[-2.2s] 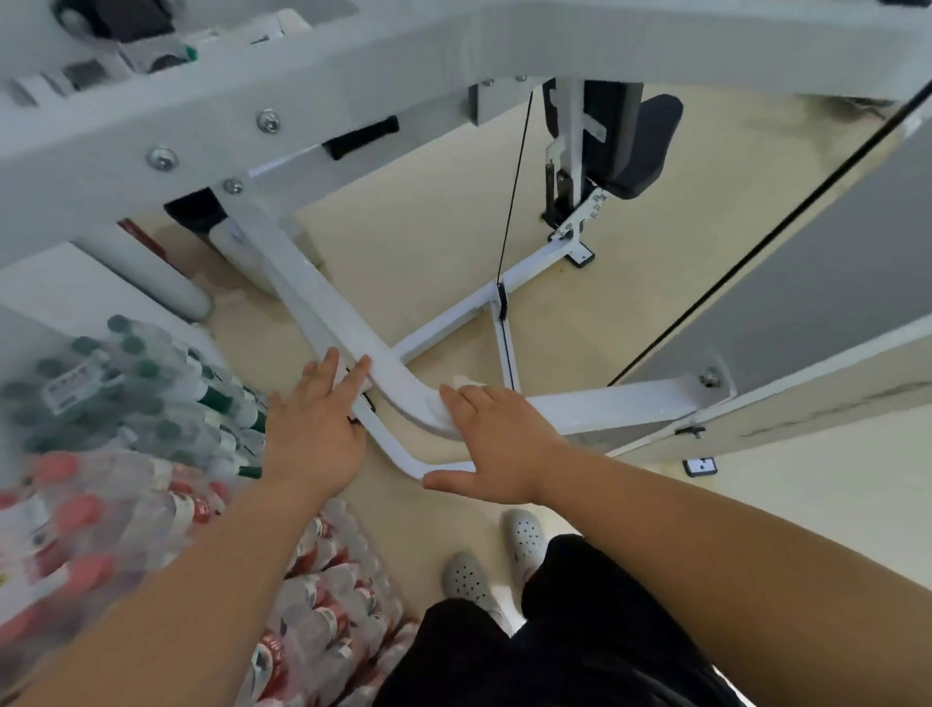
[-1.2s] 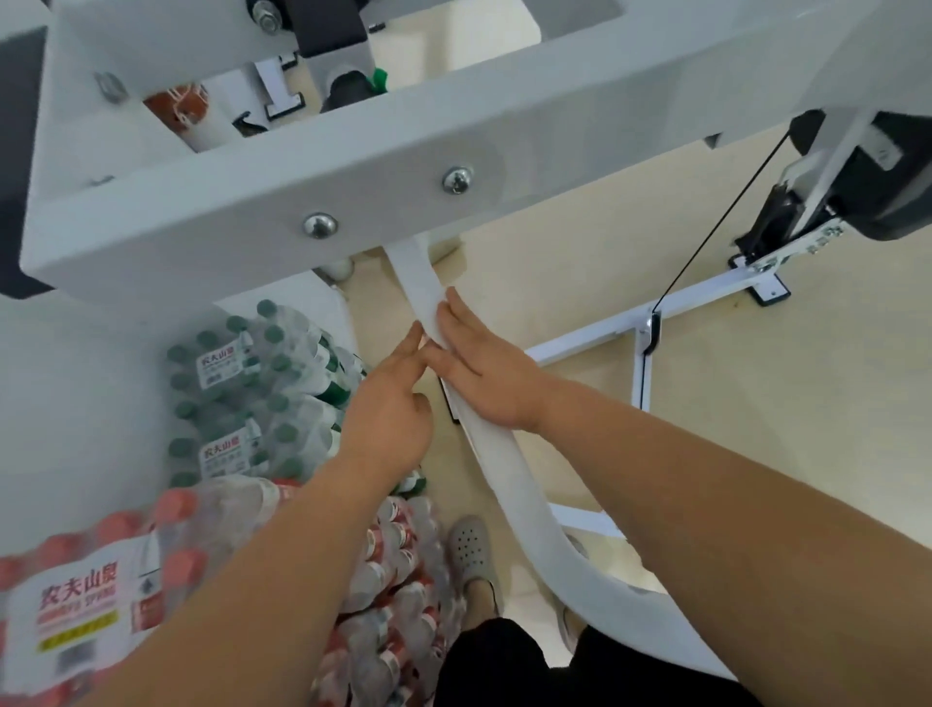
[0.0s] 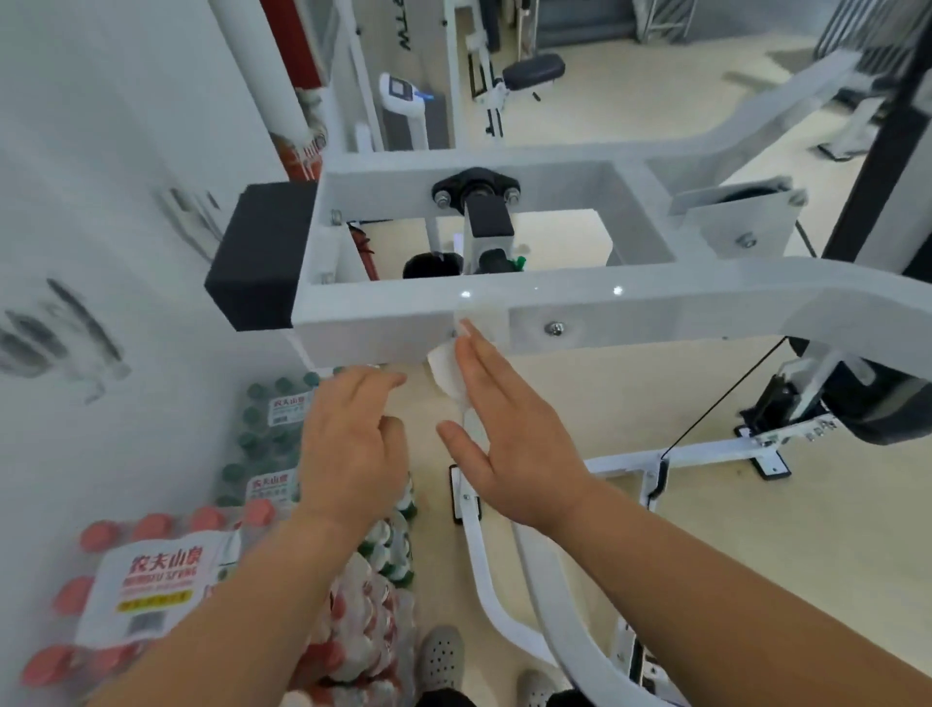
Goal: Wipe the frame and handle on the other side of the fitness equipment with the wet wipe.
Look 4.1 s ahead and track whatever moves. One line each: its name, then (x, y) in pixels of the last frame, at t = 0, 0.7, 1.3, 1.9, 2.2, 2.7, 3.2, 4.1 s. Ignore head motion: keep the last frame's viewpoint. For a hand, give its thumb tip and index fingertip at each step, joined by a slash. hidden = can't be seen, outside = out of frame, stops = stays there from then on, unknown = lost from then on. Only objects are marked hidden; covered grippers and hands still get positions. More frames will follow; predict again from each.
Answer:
white wet wipe: (453, 367) (526, 256) (523, 274) (393, 293) (387, 288) (324, 291) (283, 299) (348, 329)
left hand: (381, 413)/(395, 373) (319, 369)/(296, 290) (319, 375)/(300, 297) (312, 380)/(301, 294) (308, 380)/(302, 293) (288, 379)/(293, 342) (291, 403)/(295, 370) (297, 355)/(326, 303)
right hand: (440, 417)/(462, 332) (442, 355)/(497, 277) (458, 373)/(483, 286) (384, 403)/(367, 306) (374, 405)/(358, 315) (378, 386)/(309, 316) (325, 385)/(324, 357) (365, 364)/(356, 297)

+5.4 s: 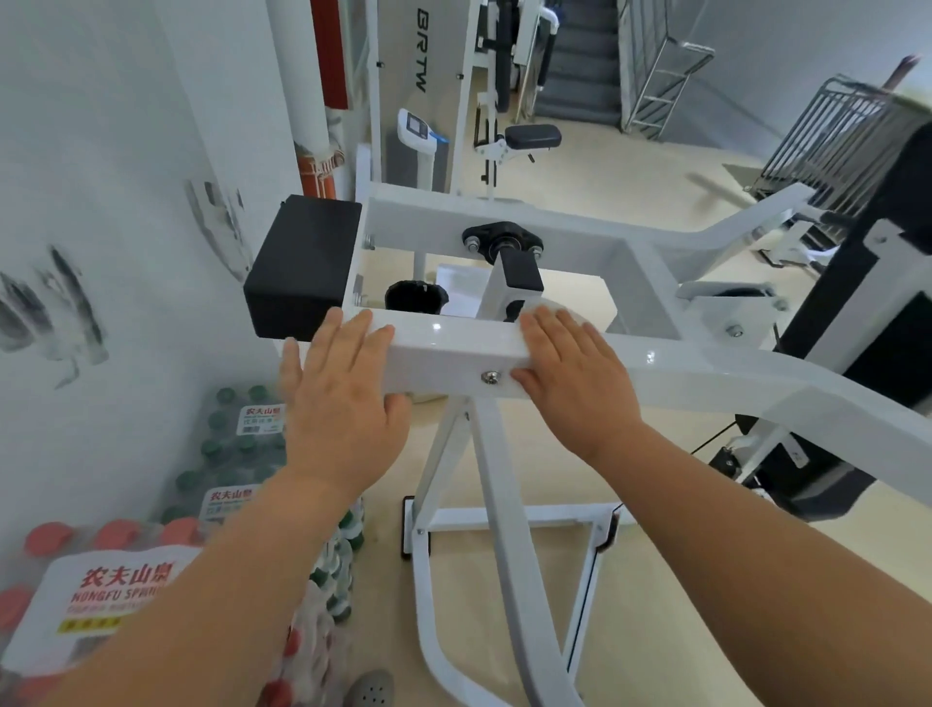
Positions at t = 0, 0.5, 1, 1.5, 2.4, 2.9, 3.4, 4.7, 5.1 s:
white wet wipe: (553, 312) (601, 320) (643, 330) (674, 329) (700, 311) (703, 328) (771, 361) (753, 356) (724, 283)
left hand: (387, 391)/(381, 335) (472, 415)/(466, 342) (587, 373)/(577, 337) (588, 387)/(577, 352) (635, 342)/(605, 325) (629, 340)/(607, 324) (671, 339)/(649, 331) (679, 330)/(659, 320) (630, 317)/(595, 319)
right hand: (519, 365)/(535, 323) (583, 373)/(592, 331) (633, 375)/(631, 342) (642, 377)/(647, 346) (676, 334)/(682, 315) (673, 364)/(673, 347) (700, 363)/(748, 359) (698, 363)/(698, 340) (712, 303)/(708, 291)

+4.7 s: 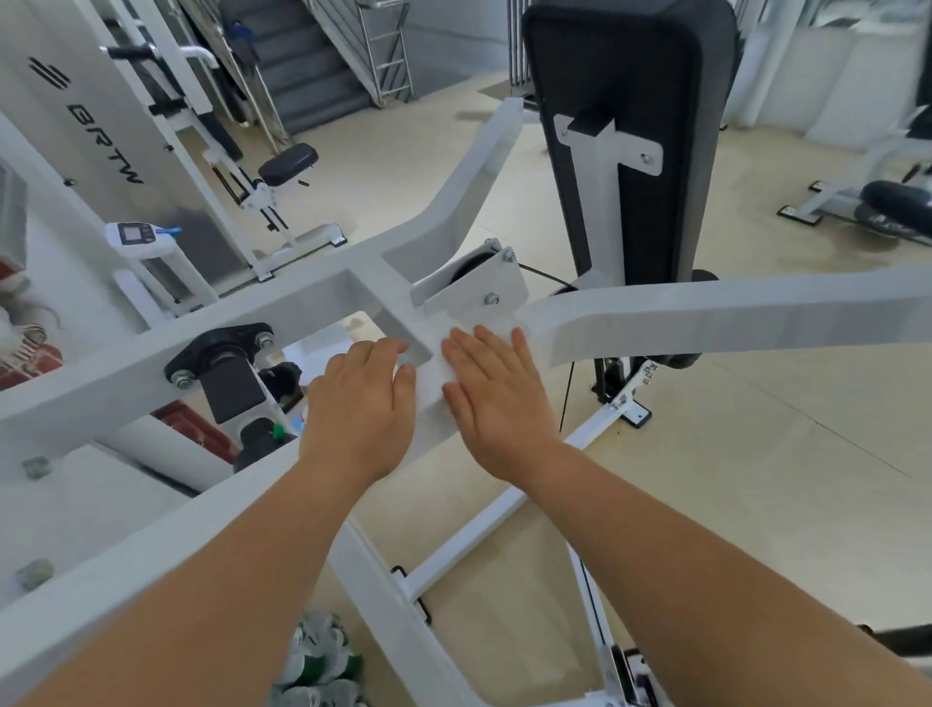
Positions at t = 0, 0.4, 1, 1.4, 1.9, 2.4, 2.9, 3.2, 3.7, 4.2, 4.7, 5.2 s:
white wet wipe: (502, 332) (433, 279) (404, 292) (387, 300) (369, 308) (362, 292) (370, 295) (390, 348) (337, 408) outside outside outside
left hand: (405, 366)/(400, 352) (358, 378)/(342, 388) (344, 384)/(342, 382) (345, 380)/(340, 376) (340, 380)/(332, 376) (338, 381)/(334, 377) (337, 379)/(331, 380) (337, 379)/(331, 378) (239, 446)/(250, 417) outside outside outside
right hand: (453, 377)/(454, 341) (432, 308)/(430, 290) (364, 326)/(355, 267) (367, 299)/(342, 260) (375, 338)/(362, 315) (373, 323)/(361, 313) (380, 330)/(360, 310) (411, 363)/(413, 369) (355, 388)/(373, 421) outside outside outside

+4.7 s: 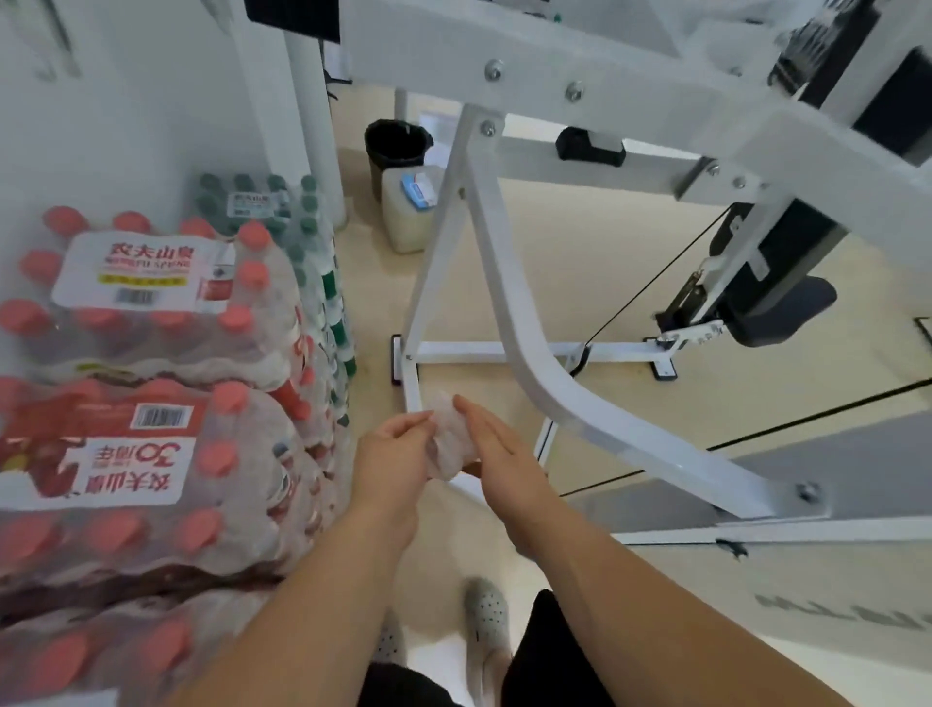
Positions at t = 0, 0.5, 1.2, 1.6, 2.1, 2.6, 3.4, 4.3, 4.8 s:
white wet wipe: (449, 440) (476, 526) (469, 517) (477, 515) (485, 499) (497, 489) stops
left hand: (432, 424)/(439, 415) (468, 513)/(478, 511) (477, 507)/(484, 511) (482, 507)/(490, 511) (469, 493)/(480, 496) (468, 488)/(476, 487) (454, 499)/(457, 476) (451, 498)/(454, 471) (448, 492)/(452, 473)
right hand: (469, 413)/(449, 398) (486, 511)/(474, 516) (468, 516)/(463, 499) (485, 516)/(478, 492) (502, 492)/(494, 482) (482, 503)/(488, 485) (478, 505)/(495, 483) (455, 500)/(471, 468) (470, 514)/(497, 485)

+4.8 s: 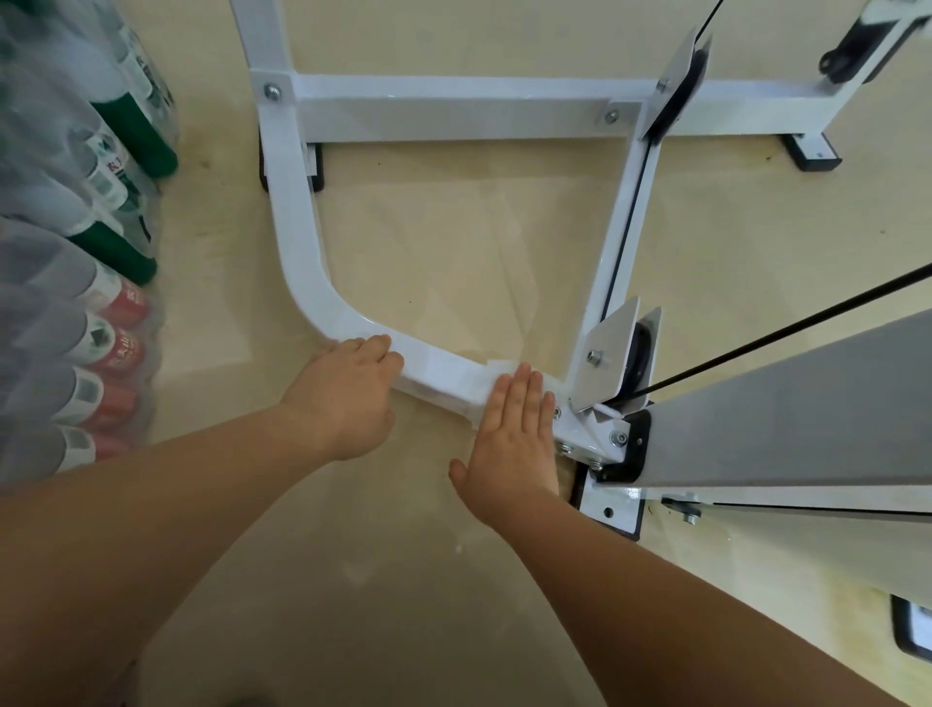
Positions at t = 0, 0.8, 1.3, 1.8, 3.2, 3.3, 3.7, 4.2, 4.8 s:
white wet wipe: (505, 375) (509, 364) (511, 357) (525, 374) (422, 391) (424, 400) (345, 351) (366, 366) (390, 383)
left hand: (384, 396)/(398, 352) (356, 398)/(394, 341) (360, 402)/(393, 346) (363, 392)/(393, 342) (326, 362)/(341, 313) (334, 360)/(343, 313) (308, 355)/(333, 302) (308, 356)/(330, 311) (269, 352)/(308, 302)
right hand: (454, 449)/(515, 372) (399, 425)/(435, 333) (463, 411)/(498, 353) (504, 435)/(518, 376) (438, 396)/(407, 340) (443, 415)/(416, 356) (378, 351)/(349, 305) (498, 403)/(459, 358) (408, 427)/(391, 363)

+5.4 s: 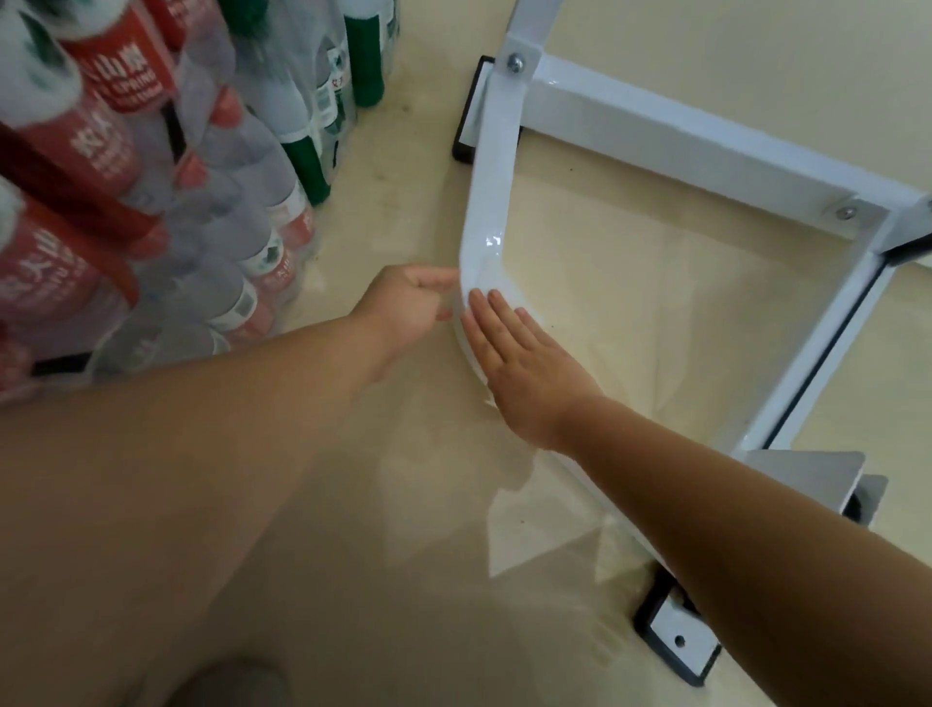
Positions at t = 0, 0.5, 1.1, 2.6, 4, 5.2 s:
white wet wipe: (491, 284) (473, 289) (463, 313) (460, 290) (499, 102) (458, 243)
left hand: (432, 308)/(462, 274) (421, 287)/(440, 284) (409, 278)/(432, 273) (435, 275)/(448, 269) (480, 275)/(465, 294) (470, 275)/(468, 299)
right hand: (498, 369)/(471, 314) (466, 338)/(445, 306) (507, 394)/(512, 390) (453, 295)/(467, 225) (457, 159)/(462, 157) (461, 232)/(490, 181)

